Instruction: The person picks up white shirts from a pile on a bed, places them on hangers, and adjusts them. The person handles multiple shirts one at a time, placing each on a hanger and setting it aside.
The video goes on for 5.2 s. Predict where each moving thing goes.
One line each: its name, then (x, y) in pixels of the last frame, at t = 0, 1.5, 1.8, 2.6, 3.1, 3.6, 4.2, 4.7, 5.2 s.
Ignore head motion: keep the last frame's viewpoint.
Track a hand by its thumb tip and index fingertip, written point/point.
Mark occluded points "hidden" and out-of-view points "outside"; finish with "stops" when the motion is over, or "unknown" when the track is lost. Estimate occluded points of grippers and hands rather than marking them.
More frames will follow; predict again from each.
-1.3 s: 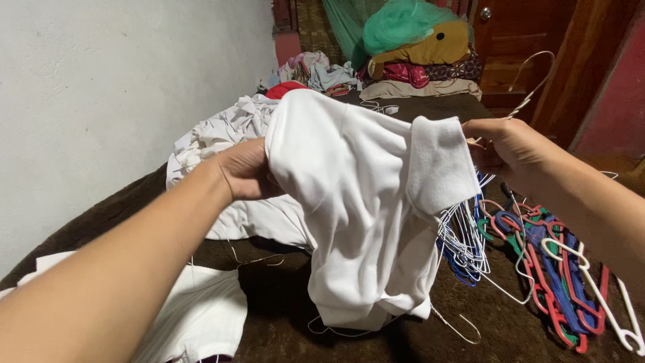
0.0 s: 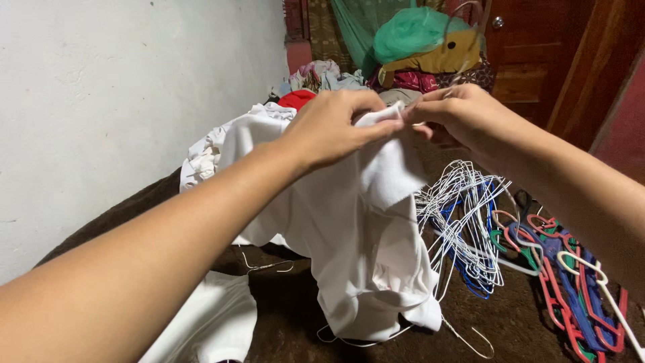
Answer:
white polo shirt with red and black logo: (348, 217) (320, 207) (319, 204) (332, 208) (327, 217) (325, 212) (335, 220) (353, 213) (356, 202)
white wire hanger with dark hook: (433, 111) (380, 95) (359, 86) (328, 109) (321, 133) (295, 137) (329, 159) (326, 142) (323, 120)
left hand: (396, 130)/(385, 118) (339, 70)/(342, 84) (303, 69)/(315, 69) (274, 91)/(287, 94) (265, 119)/(274, 109) (236, 122)/(253, 107) (297, 139)/(320, 123) (284, 116)/(295, 102) (278, 98)/(283, 88)
right hand: (405, 113)/(410, 130) (387, 207)/(389, 211) (390, 212)/(391, 214) (448, 149)/(437, 157) (457, 163)/(448, 163) (460, 151)/(450, 172) (459, 125)/(453, 132) (444, 96)/(426, 103) (438, 99)/(434, 99)

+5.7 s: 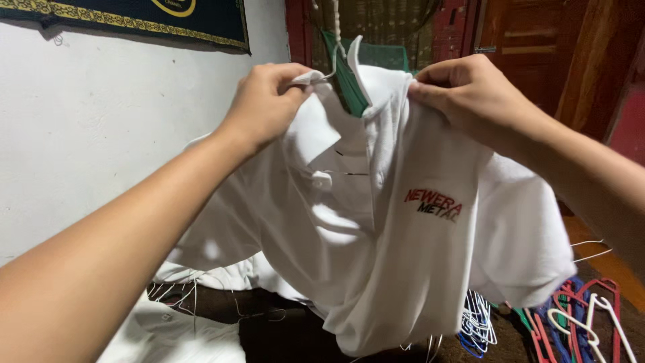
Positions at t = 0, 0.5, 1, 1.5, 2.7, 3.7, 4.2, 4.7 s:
white polo shirt with red and black logo: (368, 217) (333, 185) (376, 297) (365, 309) (355, 304) (335, 303) (331, 311) (327, 310)
white wire hanger with dark hook: (343, 121) (335, 46) (352, 224) (360, 239) (359, 220) (347, 221) (346, 224) (352, 232)
left hand: (307, 88)/(314, 79) (293, 32)/(293, 16) (312, 232)/(294, 244) (288, 211)/(294, 221) (305, 207)/(302, 196) (278, 208)/(276, 195) (274, 212)/(272, 198) (277, 219)/(276, 204)
right hand: (416, 89)/(416, 89) (451, 62)/(441, 70) (408, 200)/(411, 212) (422, 205)/(426, 222) (384, 166)/(381, 183) (420, 177)/(418, 188) (411, 174)/(417, 191) (405, 191)/(398, 208)

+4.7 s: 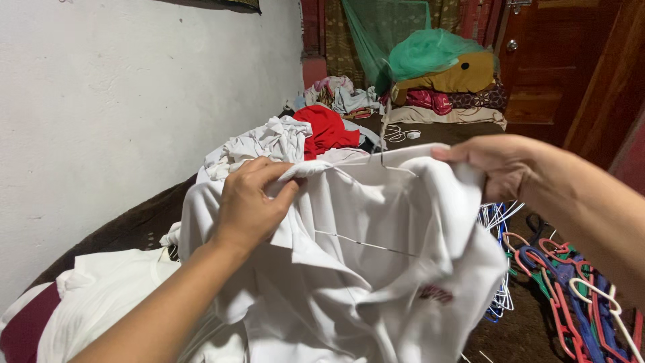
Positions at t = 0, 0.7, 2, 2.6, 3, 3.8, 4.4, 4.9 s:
white polo shirt with red and black logo: (343, 277) (355, 277) (347, 286) (362, 288) (369, 286) (347, 284) (343, 264) (347, 221)
white wire hanger with dark hook: (373, 202) (366, 192) (352, 235) (348, 218) (328, 206) (312, 203) (322, 162) (337, 82)
left hand: (296, 183)/(295, 168) (293, 175)/(286, 183) (315, 187)/(325, 196) (343, 193)/(334, 202) (305, 181)/(309, 178) (277, 167)/(284, 164) (287, 150)/(281, 143) (204, 110)/(172, 85)
right hand: (431, 163)/(422, 180) (428, 165)/(434, 189) (409, 161)/(401, 184) (421, 162)/(416, 188) (439, 164)/(423, 179) (453, 184)/(426, 186) (422, 136)/(421, 146) (465, 67)/(452, 75)

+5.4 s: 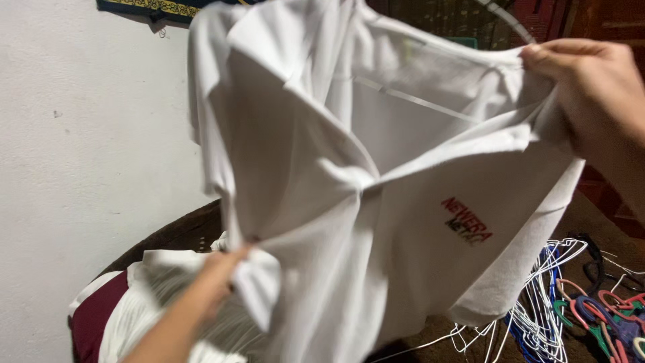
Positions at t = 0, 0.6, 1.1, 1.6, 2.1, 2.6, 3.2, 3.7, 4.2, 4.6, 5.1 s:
white polo shirt with red and black logo: (363, 192) (356, 236) (380, 260) (365, 258) (292, 249) (86, 241) (122, 322) (156, 297) (197, 294) (182, 300) (233, 255)
white wire hanger with dark hook: (393, 40) (410, 99) (372, 143) (359, 145) (252, 131) (33, 82) (178, 233) (180, 228) (187, 239) (188, 284) (231, 279)
thin white wire hanger: hidden hidden hidden hidden hidden hidden hidden hidden (266, 295) (266, 295) (286, 279)
left hand: (245, 242)/(243, 252) (158, 220)/(150, 223) (272, 192)/(278, 204) (259, 173)/(276, 166) (160, 159)/(176, 167) outside (175, 240)/(181, 241) (234, 224)/(228, 216) (233, 238)/(224, 231) (233, 291)/(218, 285) (302, 329)/(305, 325)
right hand: (532, 49)/(516, 59) (507, 111)/(501, 117) (465, 145)/(462, 157) (460, 147)/(455, 157) (361, 119)/(356, 130) (212, 94)/(229, 118) (234, 229)/(234, 237) (237, 232)/(233, 238) (286, 254)/(281, 262) (372, 277)/(362, 289) (389, 264)/(374, 270)

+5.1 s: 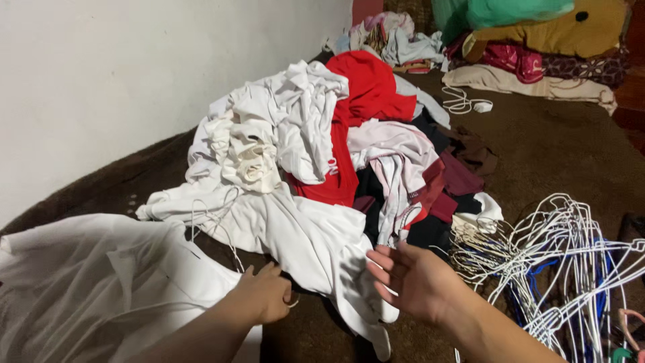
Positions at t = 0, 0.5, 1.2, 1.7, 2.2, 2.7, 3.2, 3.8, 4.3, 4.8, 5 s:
thin white wire hanger: (247, 277) (242, 273) (258, 220) (318, 225) (417, 210) (462, 327) (444, 326) (457, 326) stops
plain white shirt: (307, 242) (307, 242) (307, 242) (307, 242) (307, 242) (307, 261) (300, 242) (357, 230) (374, 275) (396, 219) (404, 267)
left hand: (278, 313)/(283, 304) (268, 290)/(271, 269) (276, 223)/(278, 202) (331, 251)/(342, 229) (450, 138)/(437, 113) (318, 234)/(309, 226) (286, 220)/(284, 224) (356, 203)/(366, 206) (317, 221)/(336, 221) (366, 188)/(382, 200) (352, 257)/(357, 275)
right hand: (401, 245)/(378, 250) (401, 242)/(379, 247) (359, 237)/(343, 241) (343, 210)/(332, 233) (375, 237)/(381, 220) (491, 290)/(496, 306) (441, 283)/(463, 269) (423, 202)/(409, 198) (428, 280)/(400, 290) (472, 211)/(435, 231) (433, 266)/(433, 281)

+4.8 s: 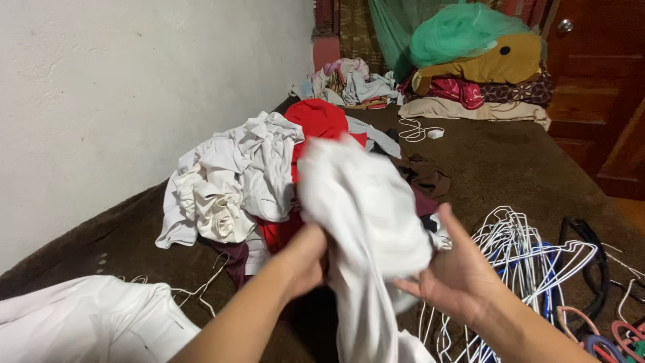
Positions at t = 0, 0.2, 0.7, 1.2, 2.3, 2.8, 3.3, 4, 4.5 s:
plain white shirt: (363, 237) (382, 281) (378, 290) (351, 226) (358, 219) (367, 202) (378, 211) (405, 233) (457, 245)
left hand: (338, 212)/(356, 221) (335, 277)/(344, 294) (312, 242)/(316, 243) (278, 91)/(297, 80) outside/(347, 4) unknown
right hand: (432, 223)/(406, 244) (410, 277)/(412, 292) (434, 260)/(424, 279) (446, 215)/(433, 226) (418, 197)/(414, 200) (451, 229)/(443, 232) (445, 234)/(457, 224) (488, 76)/(467, 92) (476, 23)/(476, 40)

